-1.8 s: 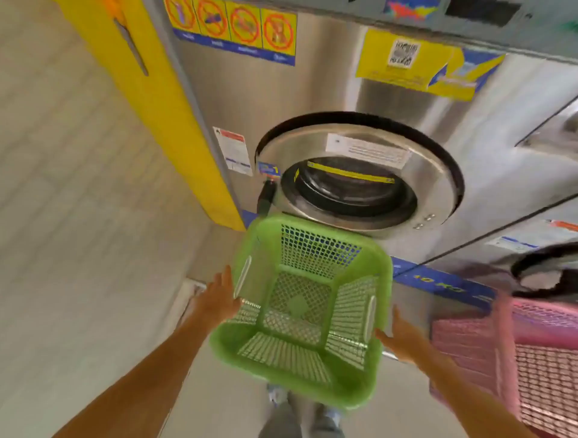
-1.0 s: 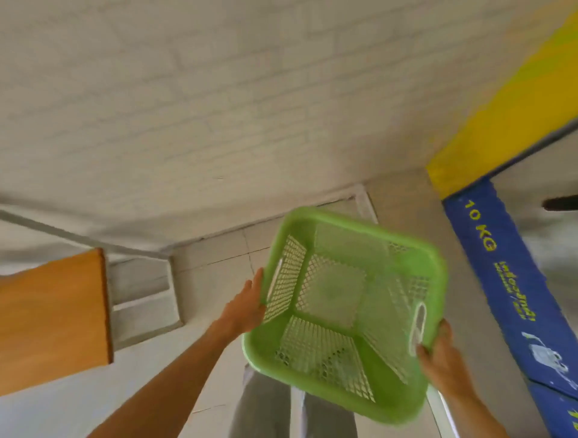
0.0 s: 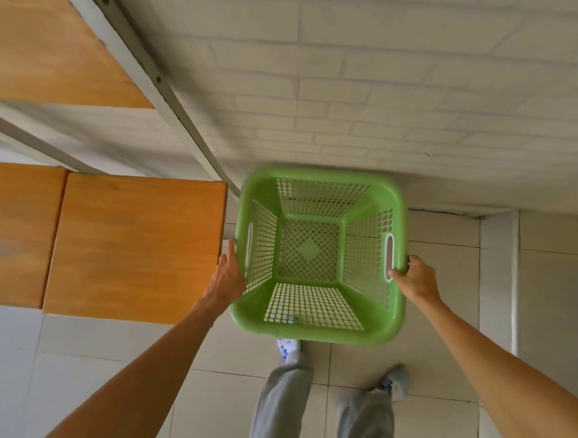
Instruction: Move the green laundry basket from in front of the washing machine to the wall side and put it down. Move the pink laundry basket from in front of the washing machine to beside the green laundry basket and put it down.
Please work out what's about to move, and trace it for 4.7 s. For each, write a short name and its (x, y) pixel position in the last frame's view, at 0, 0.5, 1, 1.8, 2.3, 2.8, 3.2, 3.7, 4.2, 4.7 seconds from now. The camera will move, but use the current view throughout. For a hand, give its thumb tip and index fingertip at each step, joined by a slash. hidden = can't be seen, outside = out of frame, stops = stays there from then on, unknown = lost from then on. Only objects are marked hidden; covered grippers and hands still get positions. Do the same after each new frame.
green laundry basket: (318, 255) (316, 241) stops
pink laundry basket: outside outside outside outside outside outside outside outside outside (573, 366)
left hand: (239, 279)/(231, 242) (276, 336)/(260, 275) outside outside outside outside outside outside outside outside
right hand: (389, 274)/(400, 267) (483, 399)/(479, 378) outside unknown

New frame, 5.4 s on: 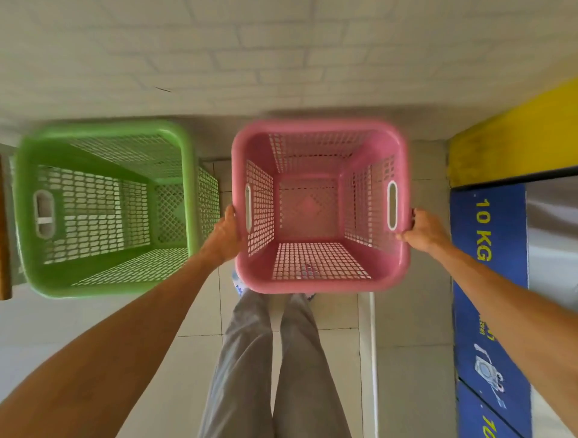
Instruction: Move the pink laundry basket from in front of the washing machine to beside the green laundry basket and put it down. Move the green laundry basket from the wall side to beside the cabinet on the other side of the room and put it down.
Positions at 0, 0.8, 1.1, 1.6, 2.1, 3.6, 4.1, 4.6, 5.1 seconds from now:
green laundry basket: (117, 210) (117, 210) (117, 210) (129, 209) outside outside outside outside outside
pink laundry basket: (320, 206) (332, 199) stops
left hand: (239, 229)/(236, 212) (180, 231)/(161, 198) (66, 243)/(42, 212) (36, 231)/(17, 203) outside unknown
right hand: (393, 240)/(399, 222) (324, 211)/(350, 181) (212, 204)/(237, 179) (180, 213)/(193, 198) (26, 268)/(70, 222) unknown

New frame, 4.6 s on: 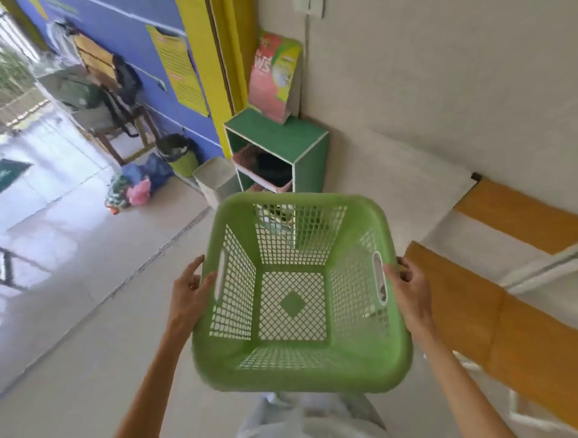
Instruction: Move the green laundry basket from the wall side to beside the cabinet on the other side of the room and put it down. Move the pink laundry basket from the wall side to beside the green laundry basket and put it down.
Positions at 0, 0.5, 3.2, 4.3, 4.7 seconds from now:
green laundry basket: (303, 294) (351, 225) hidden hidden hidden
left hand: (212, 273)/(204, 255) (301, 196)/(304, 185) outside outside outside
right hand: (385, 265)/(388, 260) (404, 241)/(416, 240) outside outside unknown

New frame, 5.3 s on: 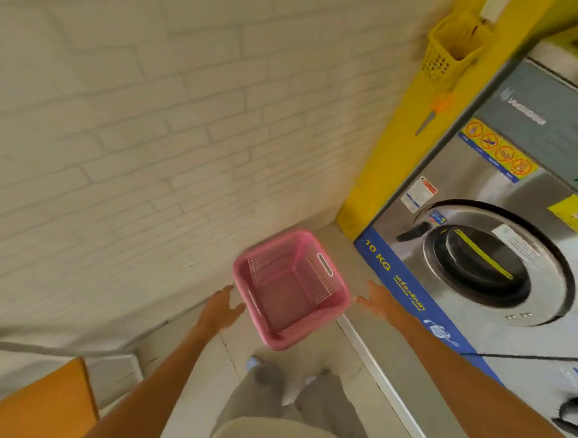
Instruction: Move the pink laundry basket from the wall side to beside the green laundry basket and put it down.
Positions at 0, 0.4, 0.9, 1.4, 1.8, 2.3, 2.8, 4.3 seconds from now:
pink laundry basket: (292, 287) (292, 287) (291, 287) (253, 358) outside outside hidden hidden
left hand: (246, 304)/(232, 286) (260, 300)/(242, 293) (260, 297)/(243, 301) (207, 437)/outside outside unknown
right hand: (346, 293)/(368, 283) (334, 265)/(341, 254) (324, 265)/(328, 260) (270, 284)/(276, 285) outside outside unknown

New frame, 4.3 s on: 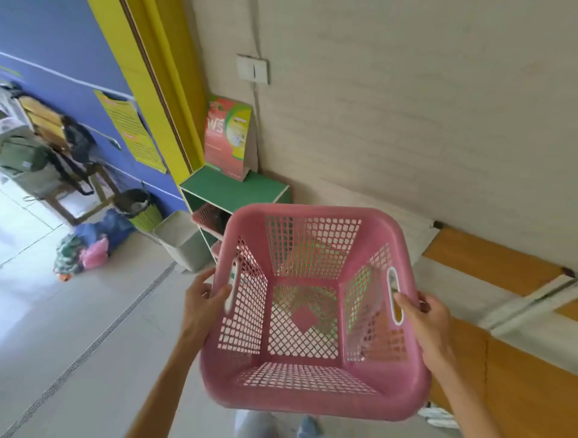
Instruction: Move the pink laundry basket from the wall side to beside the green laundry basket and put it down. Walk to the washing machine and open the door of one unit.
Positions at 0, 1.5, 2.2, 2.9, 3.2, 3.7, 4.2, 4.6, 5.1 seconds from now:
pink laundry basket: (314, 312) (322, 286) (321, 293) (323, 299) (323, 299) (323, 299) (323, 299) hidden hidden
left hand: (228, 289)/(220, 269) (283, 264)/(285, 252) (283, 269)/(281, 259) (291, 253)/(287, 243) (303, 236)/(306, 226) (327, 228)/(340, 218) (415, 330)/(448, 320) outside outside
right hand: (396, 297)/(399, 301) (356, 296)/(360, 295) (354, 303)/(362, 305) (352, 286)/(364, 293) (360, 258)/(372, 269) (371, 279)/(375, 295) outside outside unknown

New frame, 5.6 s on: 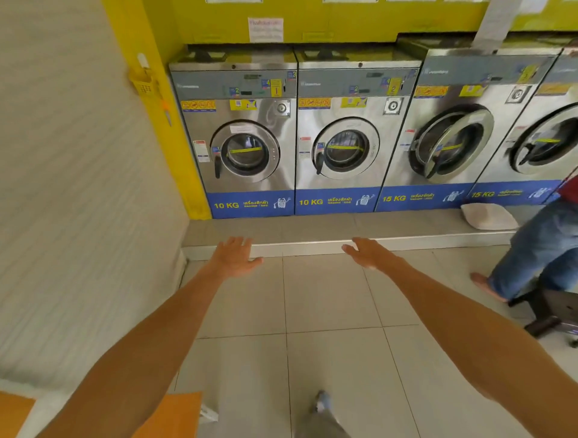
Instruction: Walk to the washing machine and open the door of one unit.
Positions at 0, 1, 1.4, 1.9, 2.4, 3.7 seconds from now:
round washing machine door: (346, 148) (346, 148) (346, 148) (348, 147) (349, 150) (381, 160)
left hand: (261, 260)/(248, 244) (291, 145)/(286, 138) (307, 127)/(307, 122) (308, 131)/(313, 127) (305, 133)/(313, 126) (315, 138)/(316, 128)
right hand: (344, 247)/(355, 241) (330, 152)/(336, 149) (331, 149)/(337, 149) (322, 151)/(326, 155) (322, 156)/(325, 159) (390, 160)/(393, 163)

